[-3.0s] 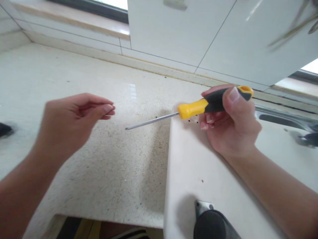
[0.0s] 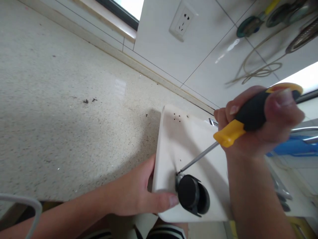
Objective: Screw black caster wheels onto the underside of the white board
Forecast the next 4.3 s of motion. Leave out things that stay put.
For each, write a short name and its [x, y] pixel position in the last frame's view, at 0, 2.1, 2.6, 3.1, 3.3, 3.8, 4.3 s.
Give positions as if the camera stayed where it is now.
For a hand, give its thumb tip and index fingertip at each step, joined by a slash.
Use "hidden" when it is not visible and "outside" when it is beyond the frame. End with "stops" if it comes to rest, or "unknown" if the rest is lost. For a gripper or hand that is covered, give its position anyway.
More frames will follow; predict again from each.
yellow and black screwdriver: [233, 132] hidden [250, 184] [248, 192] [251, 184] [250, 195] [249, 190]
small dark screw: [178, 173] hidden [175, 204] [176, 209] [176, 207] [175, 221] [175, 212]

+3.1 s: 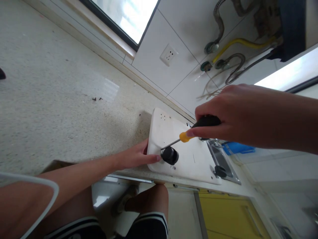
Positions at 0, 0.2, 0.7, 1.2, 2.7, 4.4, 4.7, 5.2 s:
right hand: [187, 136]/[203, 127] [191, 138]/[200, 125] [187, 127]/[211, 124] [189, 136]/[196, 125] [193, 124]/[205, 125] [190, 129]/[191, 118] [193, 130]/[198, 122] [199, 130]/[197, 120]

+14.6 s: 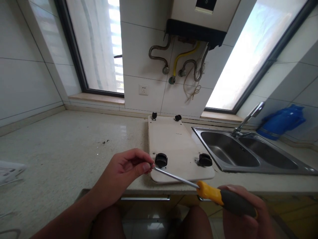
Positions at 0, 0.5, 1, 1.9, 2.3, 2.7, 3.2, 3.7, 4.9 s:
yellow and black screwdriver: [209, 193] [212, 201] [217, 196] [203, 175] [193, 165] [181, 153] [177, 151] [178, 150] [178, 156]
small dark screw: [153, 166] [152, 166] [161, 161] [166, 168] [165, 167] [162, 170] [162, 173] [164, 176] [162, 177]
left hand: [153, 166]/[154, 163] [150, 166]/[154, 165] [154, 166]/[156, 145] [159, 164]/[161, 154] [159, 164]/[160, 155] [160, 166]/[160, 157] stops
right hand: [250, 219]/[231, 194] [237, 231]/[233, 192] [246, 220]/[247, 200] [220, 178]/[218, 171] [203, 164]/[205, 155] [178, 147]/[192, 145] [172, 146]/[178, 133] [176, 142]/[183, 133] [174, 149]/[186, 139]

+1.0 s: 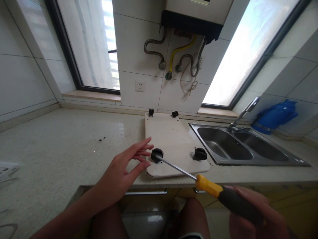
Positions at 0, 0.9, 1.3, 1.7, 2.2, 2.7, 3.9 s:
yellow and black screwdriver: [210, 187] [197, 168] [188, 158] [175, 147] [172, 146] [173, 145] [173, 151]
small dark screw: [157, 156] [162, 162] [160, 161] [157, 164] [157, 167] [159, 171] [158, 171]
left hand: [149, 160]/[151, 140] [155, 159]/[157, 149] [155, 159]/[157, 150] [156, 161]/[157, 152] stops
right hand: [236, 208]/[238, 190] [212, 170]/[211, 164] [197, 157]/[199, 148] [173, 141]/[187, 139] [167, 141]/[174, 128] [171, 137]/[178, 128] [169, 143]/[181, 133]

